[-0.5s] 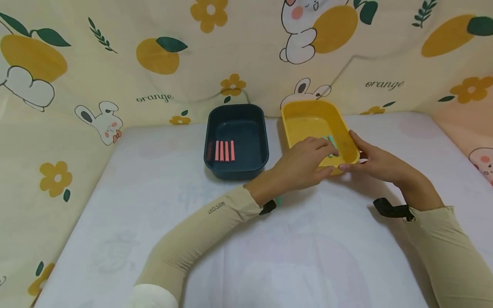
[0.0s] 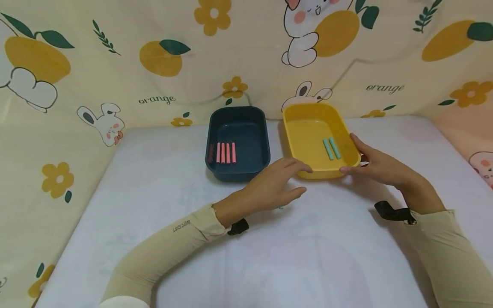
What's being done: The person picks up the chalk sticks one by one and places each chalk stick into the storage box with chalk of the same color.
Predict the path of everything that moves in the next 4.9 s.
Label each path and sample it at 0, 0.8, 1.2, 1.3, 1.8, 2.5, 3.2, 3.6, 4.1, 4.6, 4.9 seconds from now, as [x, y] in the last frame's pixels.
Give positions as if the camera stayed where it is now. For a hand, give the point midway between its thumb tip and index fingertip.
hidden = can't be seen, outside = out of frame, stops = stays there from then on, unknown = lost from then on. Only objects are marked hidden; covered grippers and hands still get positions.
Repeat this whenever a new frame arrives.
mint green chalk stick: [281, 197] [281, 197] [281, 197] [281, 195] [282, 196] [306, 181] [308, 161] [307, 157] [319, 151] stops
left hand: [313, 181] [290, 193] [285, 195] [285, 195] [288, 197] [314, 183] [313, 162] [313, 158] [326, 152] stops

